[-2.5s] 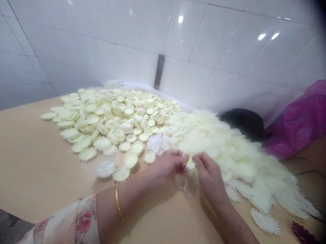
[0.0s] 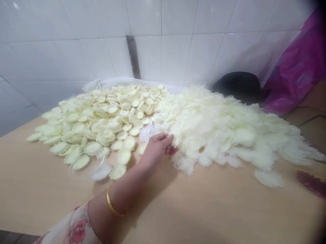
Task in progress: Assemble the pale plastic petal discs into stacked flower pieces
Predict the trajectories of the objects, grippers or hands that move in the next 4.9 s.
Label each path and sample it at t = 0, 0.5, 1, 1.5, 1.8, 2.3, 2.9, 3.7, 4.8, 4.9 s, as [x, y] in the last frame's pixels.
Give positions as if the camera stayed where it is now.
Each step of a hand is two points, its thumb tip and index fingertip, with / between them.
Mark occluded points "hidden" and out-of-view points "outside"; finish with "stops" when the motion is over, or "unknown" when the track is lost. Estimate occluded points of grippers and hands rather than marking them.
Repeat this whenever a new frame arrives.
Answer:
left hand: [175, 136]/[172, 142] [173, 135]/[169, 143] [164, 126]/[171, 139] [175, 136]/[167, 145] [174, 134]/[167, 141] [174, 138]/[173, 145] [177, 144]/[175, 156] [174, 140]/[169, 143] [169, 137]/[161, 140] [167, 137]/[160, 140]

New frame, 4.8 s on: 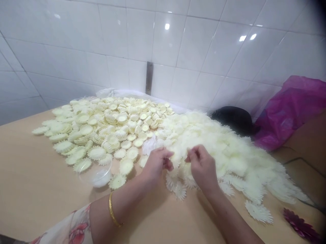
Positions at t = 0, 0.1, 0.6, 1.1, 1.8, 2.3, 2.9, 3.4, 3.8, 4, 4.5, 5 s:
small stack of pale yellow petal discs: [175, 159] [174, 159] [173, 158] [176, 158] [183, 161] [176, 161] [174, 165] [179, 160] [183, 165] [182, 164] [178, 163] [173, 168]
left hand: [174, 154]/[167, 156] [173, 153]/[166, 155] [169, 153]/[165, 157] [175, 155]/[163, 159] [185, 158]/[183, 161] [182, 157]/[177, 163] [180, 154]/[176, 158] [184, 157]/[181, 161] [187, 161]/[180, 167] [184, 158]/[179, 167] [183, 159]/[178, 164] [181, 154]/[178, 162]
right hand: [188, 148]/[191, 157] [188, 148]/[191, 157] [187, 148]/[188, 156] [187, 147]/[186, 157] [184, 150]/[191, 165] [216, 142]/[213, 144] [176, 159]/[176, 154] [184, 152]/[183, 159] [186, 151]/[193, 164] [188, 147]/[192, 159] [198, 150]/[197, 144] [177, 160]/[178, 159]

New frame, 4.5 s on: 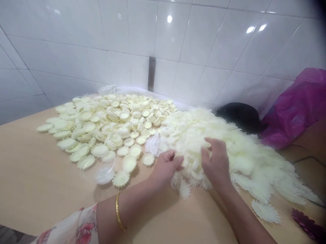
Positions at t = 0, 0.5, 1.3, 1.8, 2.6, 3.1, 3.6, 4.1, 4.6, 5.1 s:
small stack of pale yellow petal discs: [182, 161] [177, 166] [185, 161] [183, 162] [187, 159] [183, 157] [190, 161] [185, 165] [184, 160] [178, 163]
left hand: [187, 157]/[182, 162] [186, 152]/[182, 160] [193, 161]/[184, 169] [186, 154]/[183, 160] [187, 155]/[184, 163] [187, 156]/[180, 163] [192, 159]/[185, 169] [190, 161]/[181, 172] [189, 154]/[181, 165] [184, 151]/[181, 160]
right hand: [203, 147]/[202, 142] [181, 158]/[182, 157] [218, 142]/[219, 144] [195, 150]/[192, 154] [191, 150]/[194, 157] [185, 155]/[187, 154] [206, 142]/[207, 154] [227, 138]/[223, 147] [207, 145]/[202, 142] [183, 158]/[182, 162]

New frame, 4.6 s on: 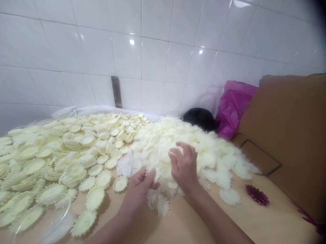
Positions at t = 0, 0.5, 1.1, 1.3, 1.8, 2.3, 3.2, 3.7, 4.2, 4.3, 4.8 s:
small stack of pale yellow petal discs: [155, 175] [149, 181] [153, 178] [158, 174] [156, 175] [151, 179] [136, 205] stops
left hand: [157, 168]/[152, 181] [153, 166]/[152, 176] [154, 168]/[151, 174] [157, 170]/[154, 176] [156, 170]/[154, 177] [155, 172]/[153, 184] [150, 177]/[149, 175] [150, 165]/[151, 172] [150, 167]/[148, 172] [149, 167]/[148, 172] [157, 160]/[154, 160]
right hand: [174, 153]/[170, 151] [151, 174]/[152, 179] [154, 171]/[156, 172] [159, 165]/[162, 169] [156, 167]/[157, 173] [163, 160]/[166, 171] [158, 166]/[168, 173] [154, 172]/[155, 178] [167, 157]/[168, 166] [172, 154]/[173, 159] [172, 159]/[169, 158]

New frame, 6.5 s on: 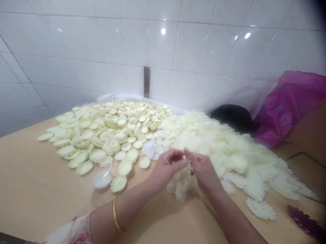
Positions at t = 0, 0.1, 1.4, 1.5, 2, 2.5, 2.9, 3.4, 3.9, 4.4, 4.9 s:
small stack of pale yellow petal discs: [187, 163] [188, 163] [189, 164] [189, 165] [181, 161] [186, 156] [185, 159] [180, 161] [179, 161] [181, 160] [182, 162]
left hand: [189, 161]/[187, 160] [189, 162]/[185, 162] [189, 163]/[190, 162] [188, 162]/[189, 165] [170, 148]/[168, 153] [179, 154]/[181, 152] [185, 156]/[185, 157] [178, 155]/[174, 157] [181, 153]/[180, 165] [181, 152]/[180, 164] [185, 158]/[179, 162]
right hand: [184, 151]/[191, 168] [184, 151]/[192, 168] [184, 152]/[192, 166] [184, 152]/[192, 167] [186, 156]/[195, 165] [191, 150]/[195, 158] [187, 150]/[192, 165] [184, 155]/[188, 164] [179, 161]/[185, 166] [182, 157]/[185, 164] [186, 157]/[191, 162]

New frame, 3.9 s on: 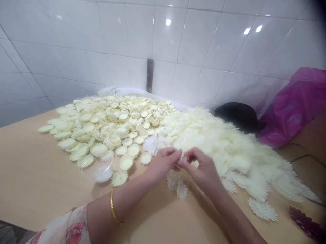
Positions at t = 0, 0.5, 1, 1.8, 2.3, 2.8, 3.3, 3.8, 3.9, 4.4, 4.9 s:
left hand: [184, 150]/[183, 162] [185, 149]/[183, 161] [189, 155]/[182, 160] [176, 154]/[174, 158] [179, 154]/[173, 156] [183, 155]/[180, 156] [181, 147]/[184, 162] [182, 153]/[178, 159] [184, 153]/[178, 160] [187, 157]/[172, 162] [178, 153]/[179, 157]
right hand: [182, 158]/[188, 164] [186, 154]/[189, 161] [190, 155]/[194, 160] [197, 152]/[197, 158] [212, 147]/[208, 143] [188, 152]/[190, 160] [187, 156]/[185, 161] [197, 148]/[190, 151] [191, 149]/[186, 154] [184, 156]/[188, 160] [192, 153]/[191, 158]

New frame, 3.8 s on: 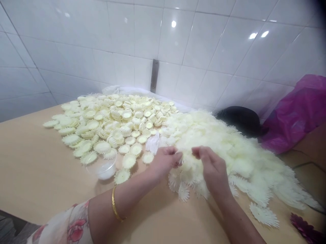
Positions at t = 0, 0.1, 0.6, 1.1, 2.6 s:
left hand: [185, 154]/[181, 160] [187, 154]/[181, 161] [191, 159]/[175, 162] [181, 154]/[182, 158] [187, 161]/[188, 152]
right hand: [201, 149]/[193, 152] [195, 150]/[189, 155] [187, 157]/[191, 161] [197, 154]/[195, 160] [186, 155]/[199, 166]

